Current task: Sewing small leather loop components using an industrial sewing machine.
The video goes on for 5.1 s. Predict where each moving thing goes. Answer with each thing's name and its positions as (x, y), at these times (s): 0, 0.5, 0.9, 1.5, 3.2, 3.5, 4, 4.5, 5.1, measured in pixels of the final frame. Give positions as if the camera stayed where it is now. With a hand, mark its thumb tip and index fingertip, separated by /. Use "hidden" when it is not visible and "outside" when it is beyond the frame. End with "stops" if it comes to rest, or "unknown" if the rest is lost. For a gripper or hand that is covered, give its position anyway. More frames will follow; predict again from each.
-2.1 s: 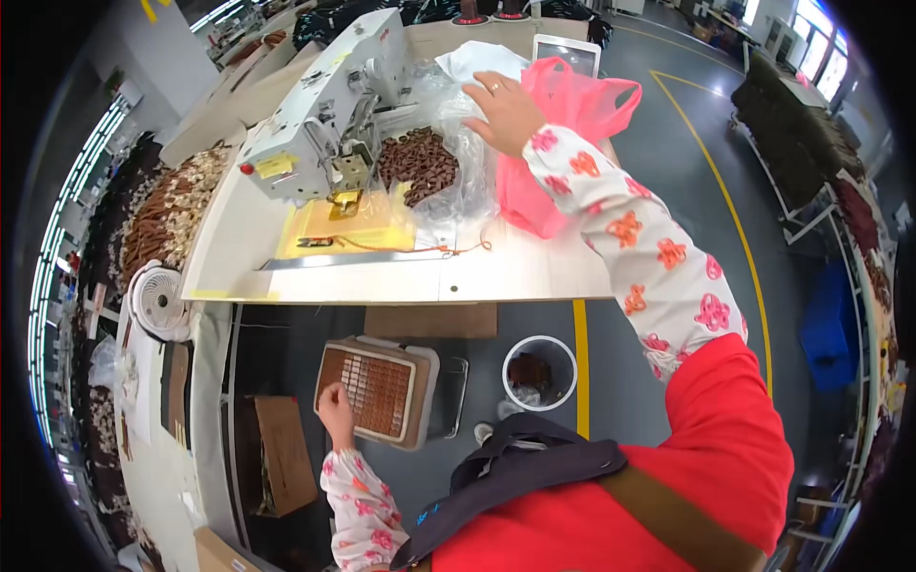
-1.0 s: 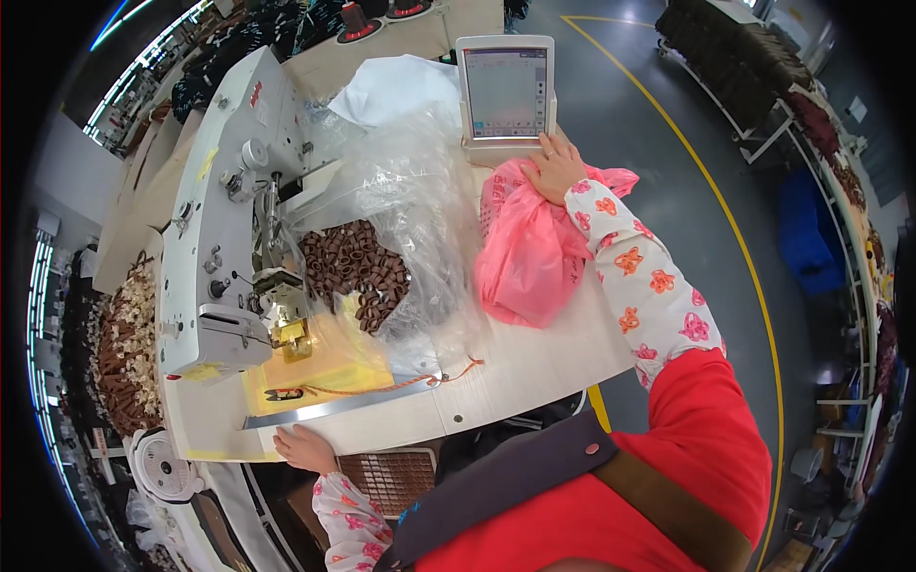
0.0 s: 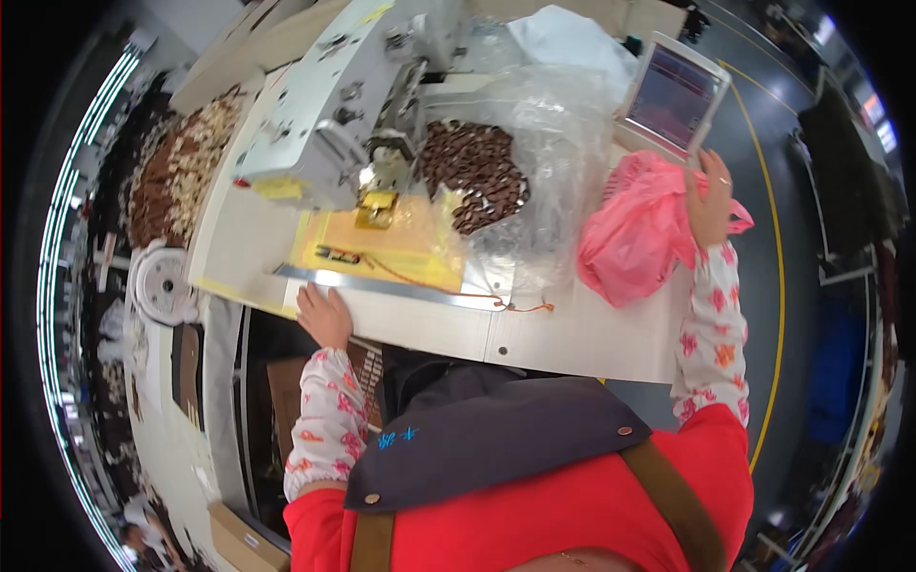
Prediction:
clear plastic bag of brown loops: (508, 179) (508, 179) (508, 179) (508, 179) (499, 155) (475, 170) (482, 170) (496, 178) (481, 180)
left hand: (331, 291)/(307, 285) (308, 282)/(298, 257) (314, 290)/(310, 264) (287, 264)/(296, 247) (448, 252)/(455, 249) (450, 259)/(458, 235) (448, 256)/(456, 249) (447, 242)/(451, 235) (447, 266)/(444, 260)
right hand: (691, 171)/(700, 153) (540, 371)/(551, 335) (545, 374)/(558, 332) (601, 302)/(623, 294) (574, 124)/(578, 116) (566, 101)/(570, 91) (563, 65)/(566, 47) (556, 162)/(582, 132) (567, 107)/(600, 85)

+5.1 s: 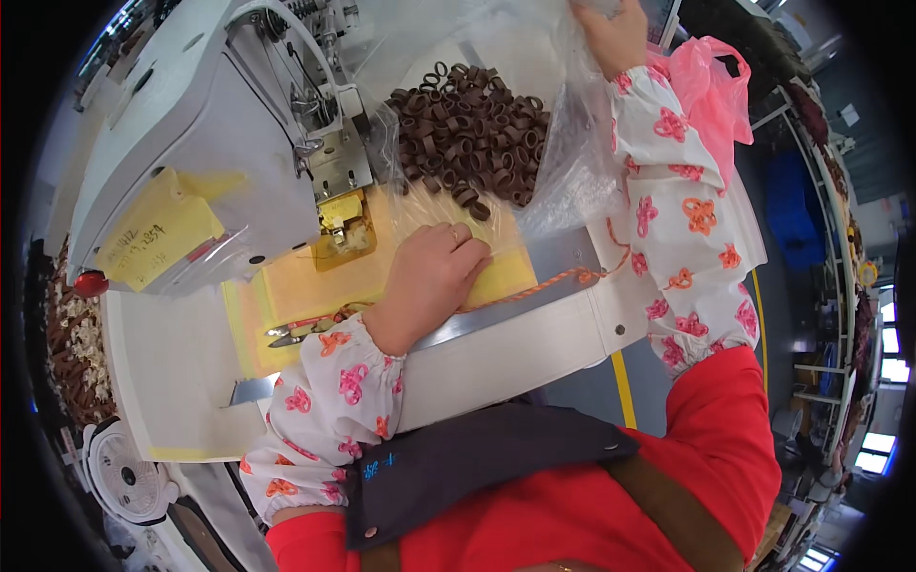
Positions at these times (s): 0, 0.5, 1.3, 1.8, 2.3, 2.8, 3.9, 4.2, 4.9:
clear plastic bag of brown loops: (487, 122) (497, 146) stops
red and black thread snips on orange cord: (301, 330) (291, 335) (611, 291) (646, 278) (642, 280) stops
small brown leather loop: hidden hidden hidden hidden (427, 176) (365, 243) (372, 252) (365, 253) hidden
left hand: (486, 263)/(481, 256) (357, 340)/(355, 309) (327, 302)/(307, 259) (332, 298)/(308, 249) (312, 294)/(288, 255) (348, 242)/(327, 244) (334, 262)/(334, 272) (338, 254)/(337, 251) (324, 266)/(317, 269)
right hand: (567, 7)/outside (537, 318)/(529, 294) (653, 292)/(637, 272) (675, 278)/(655, 249) (433, 180)/(438, 169) (371, 249)/(359, 239) (374, 254)/(363, 240) (370, 258)/(357, 243) (376, 277)/(367, 268)

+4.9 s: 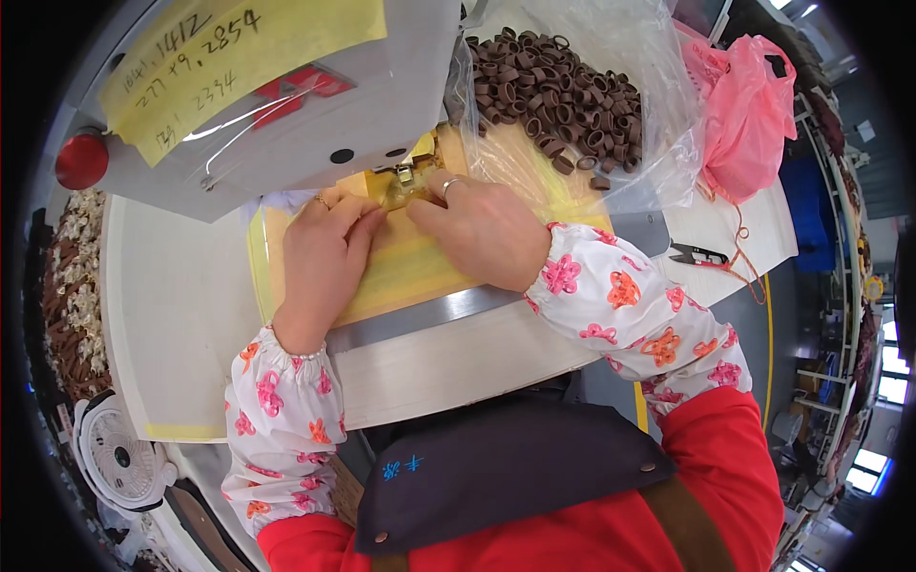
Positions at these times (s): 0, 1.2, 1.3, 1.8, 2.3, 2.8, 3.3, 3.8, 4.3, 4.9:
small brown leather loop: hidden (404, 177) (406, 174) (409, 173) (407, 173) (408, 174) (397, 174) (386, 184) (407, 191) (442, 199)
left hand: (378, 210)/(368, 214) (397, 184)/(386, 179) (399, 183)/(388, 182) (399, 181)/(386, 188) (400, 180)/(384, 191) (397, 180)/(384, 187) (385, 180)/(378, 194) (381, 189)/(365, 204) (410, 208)/(396, 212) (386, 219)/(391, 207)
right hand: (439, 227)/(430, 215) (417, 179)/(418, 167) (423, 174)/(425, 165) (422, 170)/(426, 159) (423, 171)/(429, 162) (427, 169)/(437, 163) (416, 170)/(427, 166) (415, 174)/(422, 170) (417, 194)/(419, 186) (427, 216)/(427, 199)

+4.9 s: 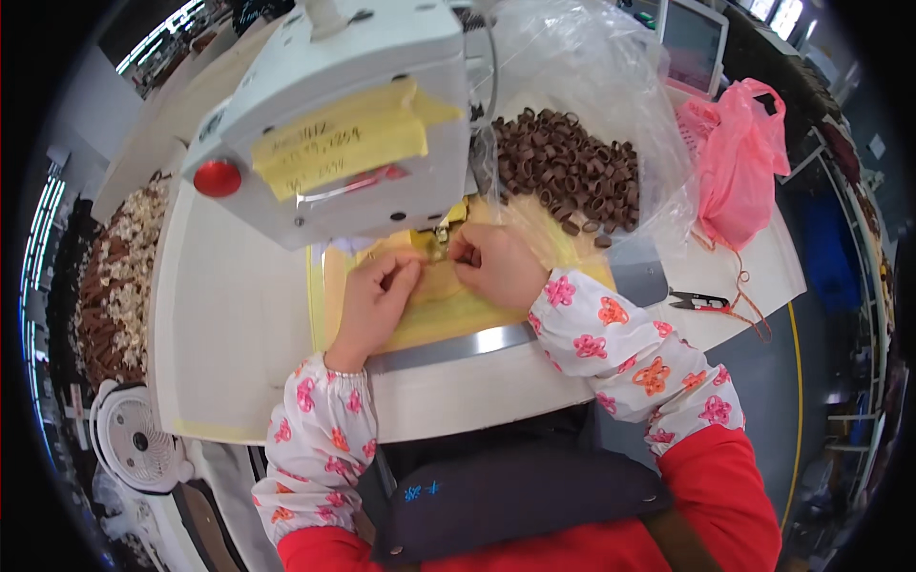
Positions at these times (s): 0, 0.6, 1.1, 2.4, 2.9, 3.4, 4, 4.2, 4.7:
small brown leather loop: (469, 257) (438, 257) (439, 244) (440, 240) (435, 240) (436, 237) (380, 266) hidden hidden
small brown leather loop: hidden hidden hidden hidden hidden hidden (559, 203) (483, 236) (452, 244)
left hand: (422, 271)/(427, 262) (437, 261)/(436, 250) (431, 247)/(426, 241) (433, 240)/(417, 248) (423, 241)/(410, 261) (431, 257)/(416, 270) (390, 267)/(377, 243) (430, 251)/(411, 230) (407, 247)/(414, 241)
right hand: (457, 272)/(457, 257) (453, 259)/(451, 246) (447, 242)/(451, 233) (456, 234)/(463, 229) (452, 234)/(463, 230) (468, 238)/(475, 227) (559, 210)/(564, 198) (487, 239)/(483, 226) (455, 254)/(450, 238)

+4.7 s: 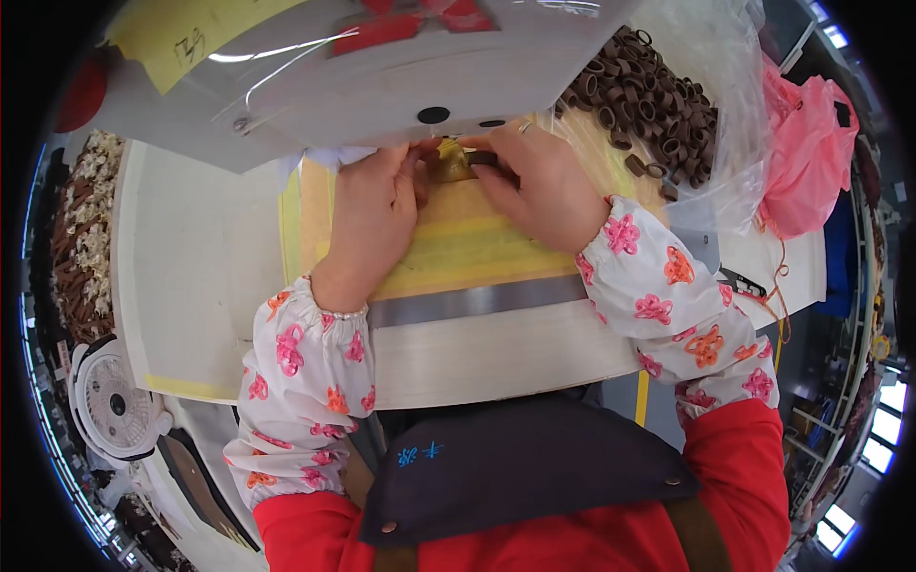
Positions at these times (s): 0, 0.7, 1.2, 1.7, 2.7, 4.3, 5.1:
small brown leather loop: (482, 157) (431, 179) (464, 161) (466, 143) (457, 142) (464, 167) (469, 145)
left hand: (420, 155)/(429, 148) (461, 183)/(453, 178) (455, 163)/(449, 154) (452, 147)/(438, 146) (446, 144)/(429, 148) (455, 173)/(450, 158) (456, 149)/(436, 162)
right hand: (485, 170)/(482, 149) (474, 195)/(458, 171) (480, 159)/(483, 144) (481, 144)/(489, 133) (480, 140)/(494, 135) (470, 163)/(484, 158) (491, 142)/(502, 138)

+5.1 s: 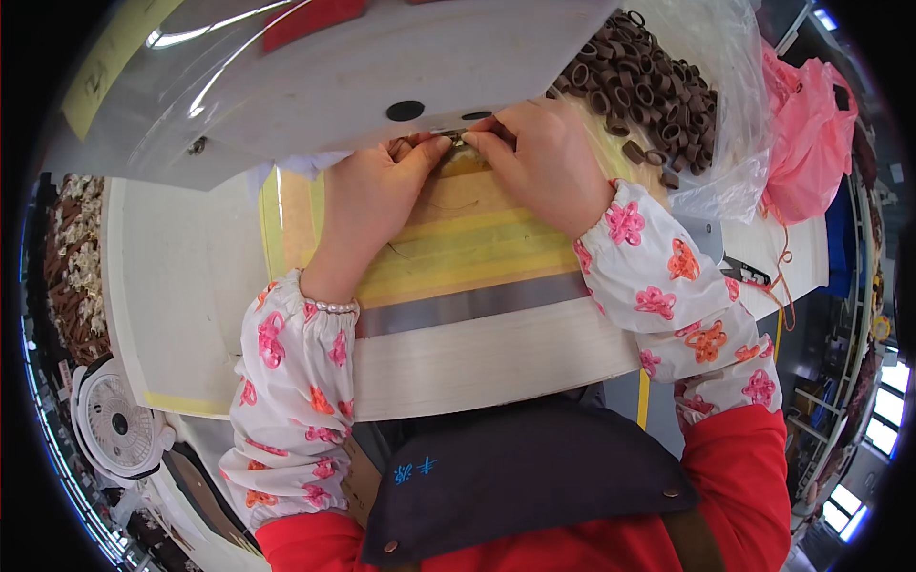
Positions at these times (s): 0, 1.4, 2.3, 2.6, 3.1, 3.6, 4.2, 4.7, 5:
small brown leather loop: hidden hidden (583, 104) (476, 140) (435, 172) (463, 162) (459, 136) stops
left hand: (443, 143)/(422, 158) (439, 138)/(425, 146) (390, 186)/(380, 142) (426, 148)/(407, 137) (464, 180)/(449, 173) (460, 174)/(443, 163) (448, 143)/(431, 143) (440, 139)/(421, 138) (439, 135)/(419, 140)
right hand: (480, 135)/(491, 130) (472, 131)/(484, 125) (583, 102)/(597, 91) (487, 146)/(491, 129) (471, 188)/(455, 157) (475, 174)/(478, 149) (477, 135)/(483, 124) stops

